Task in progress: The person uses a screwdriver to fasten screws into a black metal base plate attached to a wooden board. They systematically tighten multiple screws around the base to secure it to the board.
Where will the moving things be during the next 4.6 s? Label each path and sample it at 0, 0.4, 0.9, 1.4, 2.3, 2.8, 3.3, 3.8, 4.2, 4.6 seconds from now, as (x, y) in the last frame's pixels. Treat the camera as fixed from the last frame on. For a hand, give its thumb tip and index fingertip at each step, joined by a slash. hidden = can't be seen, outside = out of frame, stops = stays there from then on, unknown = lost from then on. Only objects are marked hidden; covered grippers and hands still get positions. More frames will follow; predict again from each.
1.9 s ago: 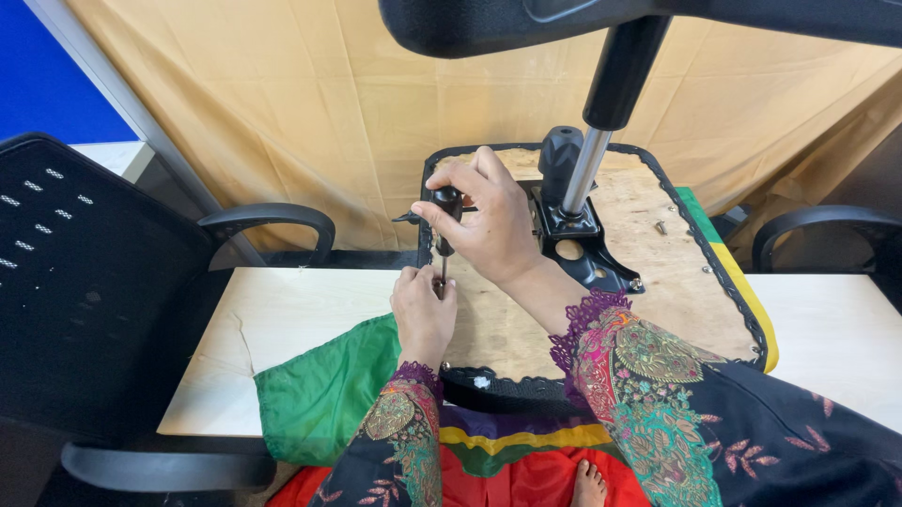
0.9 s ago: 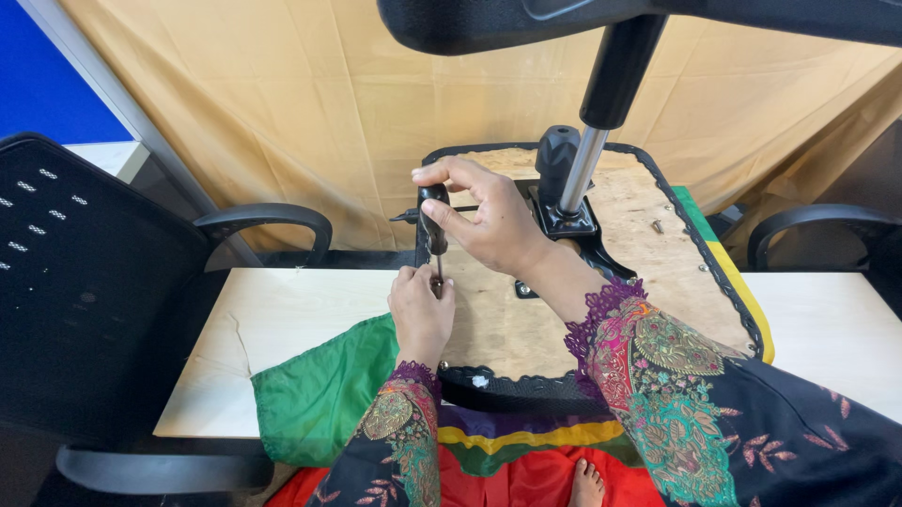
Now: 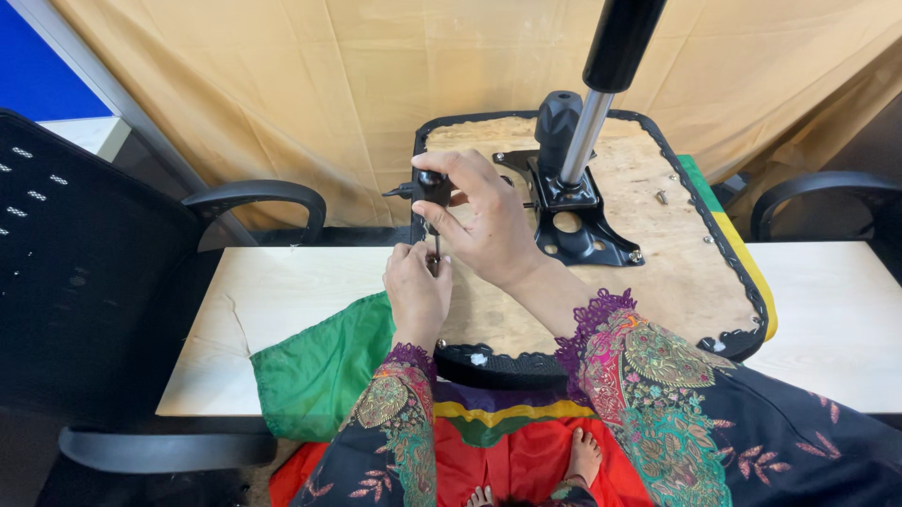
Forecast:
black-handled screwdriver: (433, 208) (546, 177) (682, 249) (671, 266) (671, 266) (671, 266) (668, 256) (720, 235) (836, 248) outside
small metal screw: (661, 197) (661, 197) (661, 197) (661, 197) (639, 203) (571, 285) (556, 299) (556, 295) (650, 288) (773, 297)
left hand: (446, 259)/(436, 258) (444, 261)/(435, 254) (519, 258)/(510, 248) (537, 287)/(530, 271) (526, 268)/(523, 260) (556, 285)/(551, 279) (546, 290)/(543, 283) (545, 302)/(545, 286) (623, 301)/(621, 283) (733, 316)/(734, 303)
right hand: (418, 208)/(419, 160) (570, 134)/(595, 112) (666, 219)/(675, 188) (662, 216)/(677, 203) (642, 219)/(659, 195) (573, 293)/(581, 281) (664, 265)/(686, 245) (727, 252)/(725, 250) (846, 240)/(866, 238) (884, 240)/outside

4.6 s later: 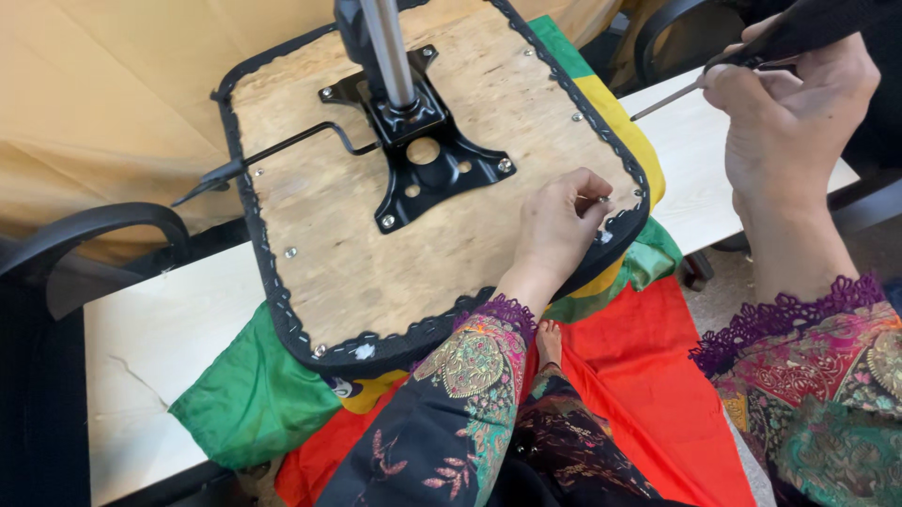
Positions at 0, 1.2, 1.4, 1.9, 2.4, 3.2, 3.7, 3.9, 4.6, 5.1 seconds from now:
black-handled screwdriver: (761, 54) (740, 58) (728, 65) (751, 80) (767, 98) (837, 107) (637, 162) (607, 162) (566, 167) (553, 175)
small metal screw: (602, 200) (620, 186) (619, 189) (631, 185) (628, 187) (624, 199) hidden hidden hidden hidden
left hand: (607, 202)/(606, 187) (632, 189)/(628, 186) (634, 191)/(628, 188) (633, 196)/(628, 180) (632, 192)/(624, 188) (634, 207)/(622, 196) (611, 218)/(608, 177) (606, 211)/(599, 179) (564, 216)/(562, 191) (528, 231)/(526, 218)
right hand: (717, 69)/(750, 41) (691, 79)/(720, 50) (683, 85)/(708, 58) (705, 109)/(728, 83) (715, 128)/(739, 103) (796, 112)/(818, 88) (639, 164)/(641, 140) (607, 174)/(609, 153) (560, 189)/(574, 157) (545, 195)/(557, 162)

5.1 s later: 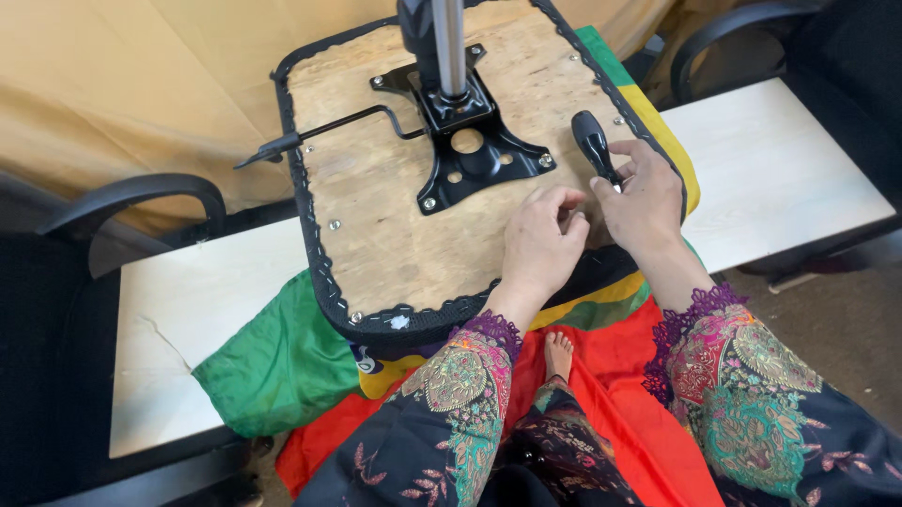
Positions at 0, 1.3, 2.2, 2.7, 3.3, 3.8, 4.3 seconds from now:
black-handled screwdriver: (605, 166) (607, 155) (585, 142) (593, 134) stops
left hand: (580, 215)/(578, 203) (555, 253)/(492, 195) (560, 251)/(495, 196) (560, 247)/(499, 197) (533, 218)/(480, 160) (532, 222)/(462, 164) (532, 226)/(464, 170)
right hand: (597, 184)/(614, 151) (612, 185)/(621, 167) (589, 166)/(602, 142) (581, 169)/(598, 133) (532, 177)/(547, 118) (525, 177)/(534, 112) (519, 171)/(528, 107)

